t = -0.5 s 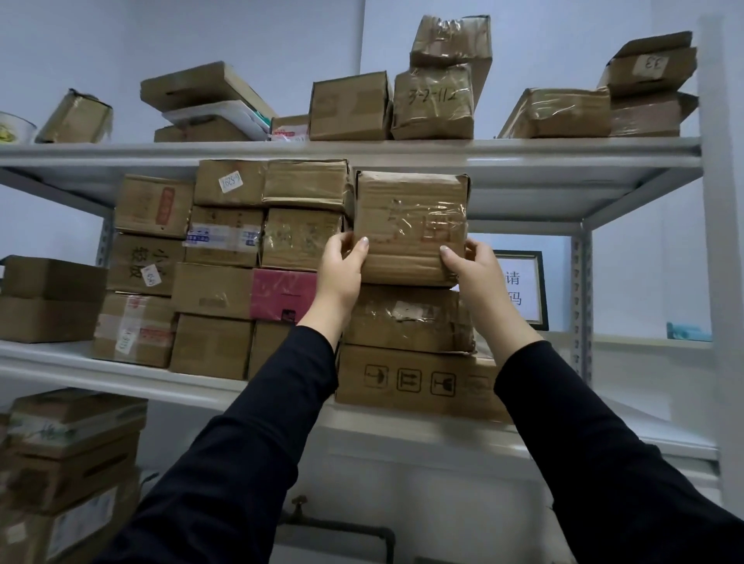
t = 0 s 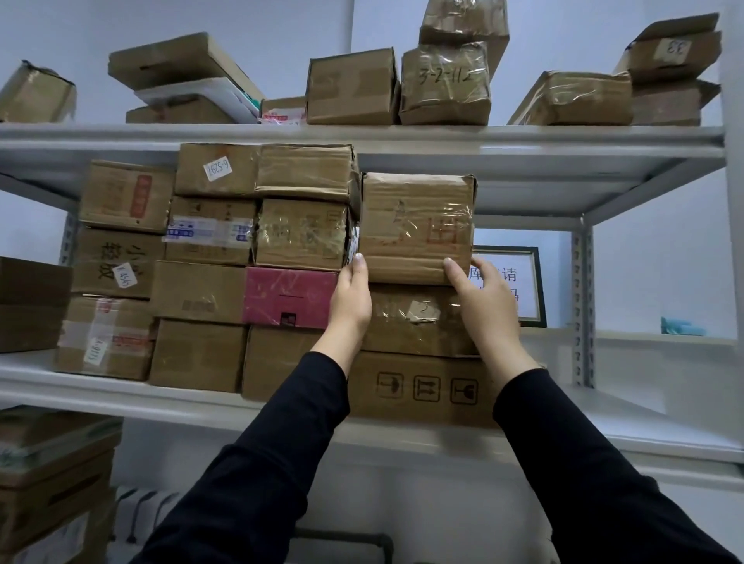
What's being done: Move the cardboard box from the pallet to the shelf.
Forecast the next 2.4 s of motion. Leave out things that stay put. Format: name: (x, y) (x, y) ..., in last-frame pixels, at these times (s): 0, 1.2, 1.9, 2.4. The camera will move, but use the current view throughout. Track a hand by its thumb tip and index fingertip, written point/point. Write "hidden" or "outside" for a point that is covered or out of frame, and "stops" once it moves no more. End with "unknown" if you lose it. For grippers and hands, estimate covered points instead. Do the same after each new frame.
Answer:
left hand: (359, 253)/(353, 256) (364, 300)/(341, 301) (358, 327)/(342, 318) (294, 309)/(301, 300)
right hand: (449, 259)/(467, 255) (476, 299)/(501, 309) (467, 325)/(505, 313) (366, 302)/(368, 280)

